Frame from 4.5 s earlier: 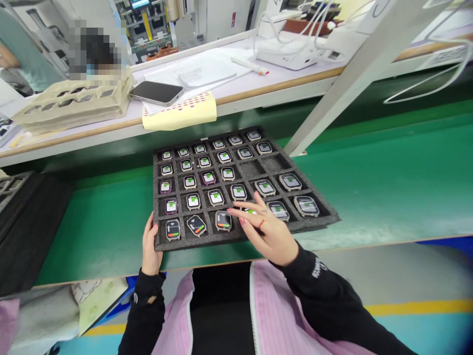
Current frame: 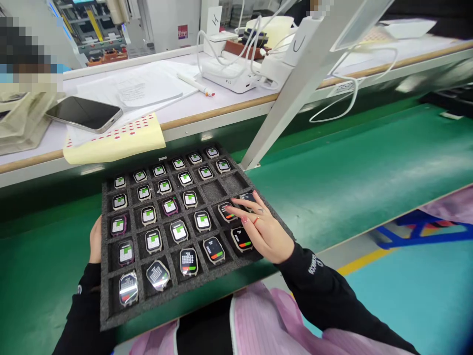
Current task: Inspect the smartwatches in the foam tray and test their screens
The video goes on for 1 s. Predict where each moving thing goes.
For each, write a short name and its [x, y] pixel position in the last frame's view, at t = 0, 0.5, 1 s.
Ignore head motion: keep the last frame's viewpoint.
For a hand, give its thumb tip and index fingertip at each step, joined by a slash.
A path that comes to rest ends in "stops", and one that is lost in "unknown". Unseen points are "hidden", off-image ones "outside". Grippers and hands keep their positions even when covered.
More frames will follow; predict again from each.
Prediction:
right hand: [243, 217]/[224, 210] [219, 232]/[199, 226] [247, 222]/[229, 215]

